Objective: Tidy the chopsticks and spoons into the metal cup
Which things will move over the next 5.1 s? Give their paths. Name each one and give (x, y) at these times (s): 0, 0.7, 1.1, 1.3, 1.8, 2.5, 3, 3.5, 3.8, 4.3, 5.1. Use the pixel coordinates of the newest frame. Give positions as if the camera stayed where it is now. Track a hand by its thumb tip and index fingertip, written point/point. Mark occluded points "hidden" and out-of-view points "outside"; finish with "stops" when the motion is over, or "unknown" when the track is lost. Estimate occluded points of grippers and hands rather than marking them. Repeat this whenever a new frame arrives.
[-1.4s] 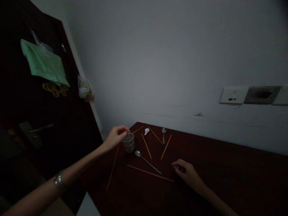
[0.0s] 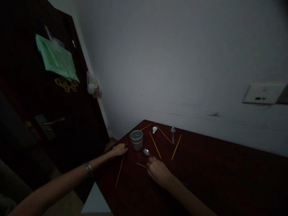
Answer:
dark brown wooden chopstick: (121, 166) (121, 132) (224, 176) (272, 201) outside (280, 195) (272, 197) (256, 195) (253, 195) (253, 194) (233, 211)
dark brown wooden chopstick: (159, 173) (180, 165) (241, 192) (269, 201) (272, 197) (272, 195) (264, 197) (252, 196) (250, 196) (251, 195) (233, 211)
left hand: (127, 149)/(124, 150) (123, 114)/(121, 118) (208, 129)/(201, 136) (242, 144)/(234, 152) (259, 149)/(250, 157) (255, 153)/(248, 158) (248, 146)/(236, 131) (244, 147)/(237, 139) (243, 147)/(236, 140) (238, 149)/(226, 151) (222, 165)/(217, 168)
right hand: (149, 169)/(148, 169) (172, 153)/(169, 152) (233, 155)/(227, 151) (260, 161)/(250, 156) (262, 158)/(250, 156) (255, 160)/(248, 155) (246, 160)/(241, 158) (239, 163)/(237, 162) (237, 164)/(233, 164) (237, 163)/(237, 164) (222, 175)/(224, 178)

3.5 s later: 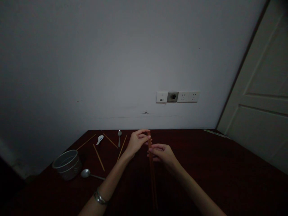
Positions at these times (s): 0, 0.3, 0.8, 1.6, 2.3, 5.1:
dark brown wooden chopstick: (151, 170) (150, 171) (152, 169) (148, 187) (144, 195) (139, 174)
dark brown wooden chopstick: (153, 170) (153, 171) (155, 169) (150, 186) (147, 195) (146, 182)
left hand: (151, 136)/(150, 132) (151, 137)/(150, 132) (151, 139)/(147, 142) (147, 153)/(145, 157) (145, 163)/(142, 162) unknown
right hand: (149, 149)/(151, 148) (149, 150)/(149, 150) (150, 150)/(151, 149) (146, 162)/(147, 163) (158, 161)/(159, 163) (100, 152)/(99, 152)

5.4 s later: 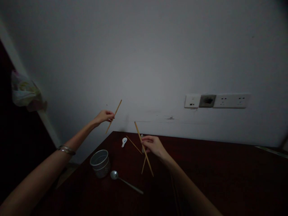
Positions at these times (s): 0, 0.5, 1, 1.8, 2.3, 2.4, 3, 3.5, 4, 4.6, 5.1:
dark brown wooden chopstick: (173, 187) (173, 187) (173, 187) (173, 187) (173, 187) (173, 187) (173, 187) (173, 187) (173, 187) outside outside
light bamboo chopstick: (114, 117) (165, 135) (179, 160) (183, 165) (188, 171) (188, 172) (189, 174) (189, 179) (188, 205) (189, 215) outside
light bamboo chopstick: (144, 149) (184, 154) (188, 164) (187, 167) (192, 173) (192, 173) (193, 176) (192, 182) (191, 208) outside outside
left hand: (115, 116)/(115, 117) (167, 132)/(165, 130) (181, 154)/(178, 152) (186, 161)/(182, 159) (193, 168)/(187, 164) (193, 168)/(187, 164) (193, 169)/(190, 166) (194, 175)/(191, 171) (171, 155)/(168, 159) (176, 176)/(170, 179) (175, 175)/(171, 180)
right hand: (141, 142)/(141, 141) (180, 145)/(178, 141) (185, 155)/(183, 153) (184, 156)/(182, 154) (187, 139)/(185, 133) (187, 140)/(185, 134) (186, 141)/(184, 137) (183, 145)/(182, 139) (176, 162)/(176, 159) (178, 170)/(176, 167) (179, 170)/(176, 167)

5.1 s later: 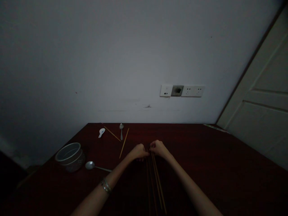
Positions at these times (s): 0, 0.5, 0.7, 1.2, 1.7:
dark brown wooden chopstick: (148, 184) (151, 185) (151, 185) (150, 177) (150, 177)
dark brown wooden chopstick: (153, 184) (153, 185) (153, 185) (152, 177) (152, 177)
left hand: (148, 154)/(145, 158) (148, 156)/(146, 161) (148, 156)/(146, 160) (136, 137)/(133, 143) (113, 131)/(112, 132)
right hand: (152, 150)/(150, 148) (151, 152)/(149, 149) (150, 152)/(150, 150) (147, 144)/(146, 144) (125, 140)/(128, 139)

